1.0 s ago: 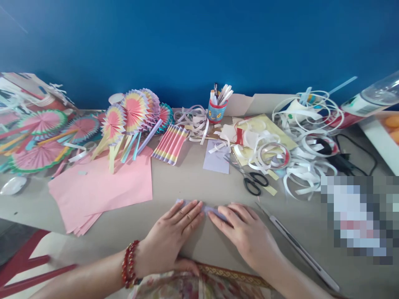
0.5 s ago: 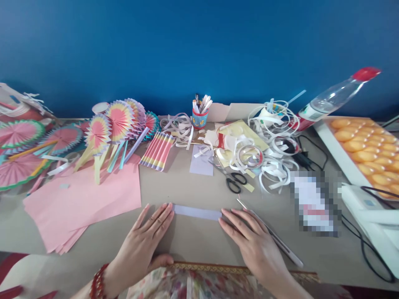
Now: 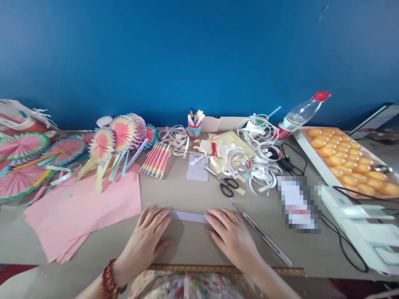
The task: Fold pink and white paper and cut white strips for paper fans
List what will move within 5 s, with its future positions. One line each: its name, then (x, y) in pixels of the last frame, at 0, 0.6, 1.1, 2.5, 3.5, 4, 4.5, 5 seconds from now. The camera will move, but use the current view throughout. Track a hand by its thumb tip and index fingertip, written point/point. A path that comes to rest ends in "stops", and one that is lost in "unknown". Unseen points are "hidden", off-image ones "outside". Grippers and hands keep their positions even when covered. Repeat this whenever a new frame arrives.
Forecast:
folded lavender paper: (189, 217) (196, 208) (200, 208) (184, 196) (184, 210) (184, 204) (183, 198) (182, 198)
silver craft knife: (264, 236) (264, 236) (264, 236) (264, 236) (255, 226) (234, 218) (223, 206) (223, 206)
left hand: (170, 236)/(174, 217) (176, 203)/(177, 191) (173, 196)/(174, 193) (186, 198)/(191, 195) (178, 202)/(182, 207) (185, 211)/(188, 210) (188, 200)/(192, 201) (194, 218)/(203, 199)
right hand: (215, 226)/(208, 218) (222, 208)/(218, 210) (230, 210)/(217, 203) (200, 215)/(194, 225) (256, 229)/(257, 224) (237, 220)/(231, 215) (228, 207)/(216, 202) (226, 207)/(215, 202)

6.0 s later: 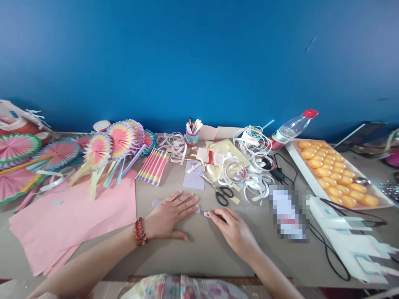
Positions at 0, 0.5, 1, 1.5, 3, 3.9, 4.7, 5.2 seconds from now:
folded lavender paper: (176, 206) (177, 207) (177, 206) (177, 207) (177, 208) (186, 207) (185, 207) (182, 208)
silver craft knife: (217, 217) (218, 219) (218, 221) (215, 222) (207, 223) (207, 219) (199, 220) (196, 219)
left hand: (190, 243)/(201, 207) (190, 243)/(201, 207) (189, 243)/(200, 207) (190, 243)/(201, 207) (179, 248)/(191, 211) (178, 245)/(188, 206) (178, 246)/(188, 207) (170, 237)/(181, 204)
right hand: (219, 220)/(209, 215) (220, 222)/(208, 215) (220, 224)/(208, 216) (216, 224)/(206, 216) (209, 224)/(200, 217) (208, 219)/(199, 213) (201, 221)/(191, 214) (197, 220)/(189, 213)

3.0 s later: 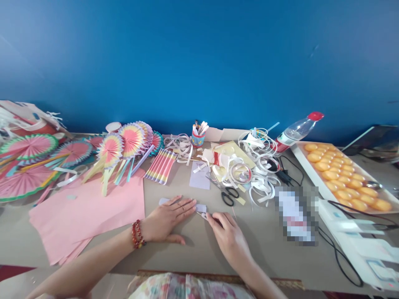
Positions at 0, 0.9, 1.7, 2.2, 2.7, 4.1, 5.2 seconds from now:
folded lavender paper: (183, 205) (192, 205) (191, 205) (188, 205) stops
silver craft knife: (214, 220) (213, 216) (206, 217) (203, 216) (197, 215) (185, 214) (181, 215)
left hand: (186, 244)/(198, 209) (185, 242)/(194, 204) (185, 242)/(194, 205) (177, 233)/(187, 201) (174, 237)/(184, 203) (163, 230)/(175, 202) (160, 204)/(170, 205)
right hand: (215, 222)/(205, 215) (214, 218)/(205, 212) (207, 219)/(197, 212) (203, 218)/(195, 212) (196, 219)/(188, 211) (184, 217)/(177, 211) (179, 216)/(173, 212)

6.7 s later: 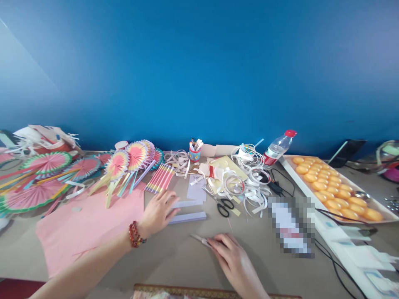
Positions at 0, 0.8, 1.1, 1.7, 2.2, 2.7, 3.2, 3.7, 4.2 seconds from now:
silver craft knife: (213, 245) (218, 243) (220, 240) (234, 233) (220, 225) (220, 227) (219, 229) (219, 231) (217, 232)
left hand: (178, 208)/(181, 200) (183, 221)/(189, 212) (179, 218)/(187, 220) (191, 231)/(193, 217) (182, 223)/(192, 221) (179, 224)/(193, 217) (193, 253)/(201, 220) (192, 258)/(201, 221) (192, 258)/(202, 221)
right hand: (219, 247)/(207, 242) (225, 245)/(213, 239) (228, 244)/(216, 237) (235, 233)/(228, 225) (225, 227)/(216, 221) (225, 230)/(214, 226) (222, 233)/(211, 227) (220, 233)/(211, 227) (218, 235)/(209, 229)

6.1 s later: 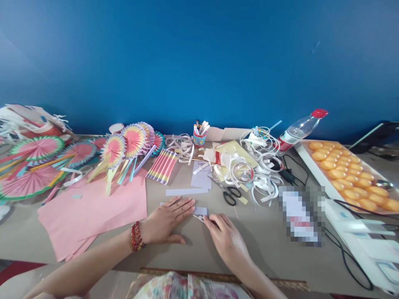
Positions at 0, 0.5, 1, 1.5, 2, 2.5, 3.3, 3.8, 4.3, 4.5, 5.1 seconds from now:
folded lavender paper: hidden (185, 209) (187, 209) (193, 209) (200, 209) (202, 209) stops
silver craft knife: (212, 223) (205, 220) (205, 220) (195, 219) (208, 219) (216, 220) (214, 220) (211, 220) (206, 220) stops
right hand: (213, 225)/(203, 218) (206, 225)/(197, 217) (206, 223)/(196, 217) (195, 223)/(187, 216) (208, 222)/(199, 216) (216, 223)/(207, 217) (216, 223)/(206, 216) (212, 224)/(203, 217) (206, 224)/(197, 216) stops

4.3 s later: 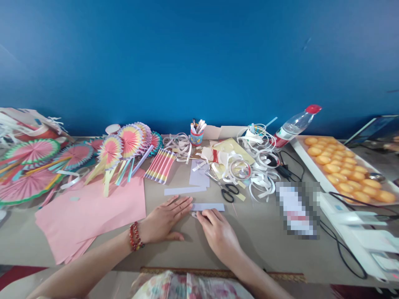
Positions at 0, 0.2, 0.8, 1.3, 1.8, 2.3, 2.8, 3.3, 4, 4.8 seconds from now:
folded lavender paper: (201, 207) (200, 207) (201, 208) (200, 208) (201, 208) (201, 208) (200, 207) (199, 208) (194, 228) (195, 212)
silver craft knife: (204, 218) (204, 218) (201, 217) (197, 217) (196, 217) (198, 234) (204, 234) (206, 237) (224, 236) (226, 213)
left hand: (185, 241)/(194, 206) (181, 232)/(190, 203) (177, 236)/(188, 205) (171, 216)/(181, 195) (168, 216)/(180, 200) (180, 215)/(188, 201) (178, 203)/(181, 205) (178, 193)/(180, 188) (186, 207)/(192, 214) (191, 220)/(195, 221)
right hand: (204, 221)/(196, 214) (204, 220)/(196, 216) (202, 220)/(193, 214) (196, 220)/(189, 215) (195, 220)/(189, 216) (198, 236)/(192, 233) (204, 236)/(198, 234) (209, 239)/(200, 236) (231, 241)/(217, 232) (230, 217)/(218, 211)

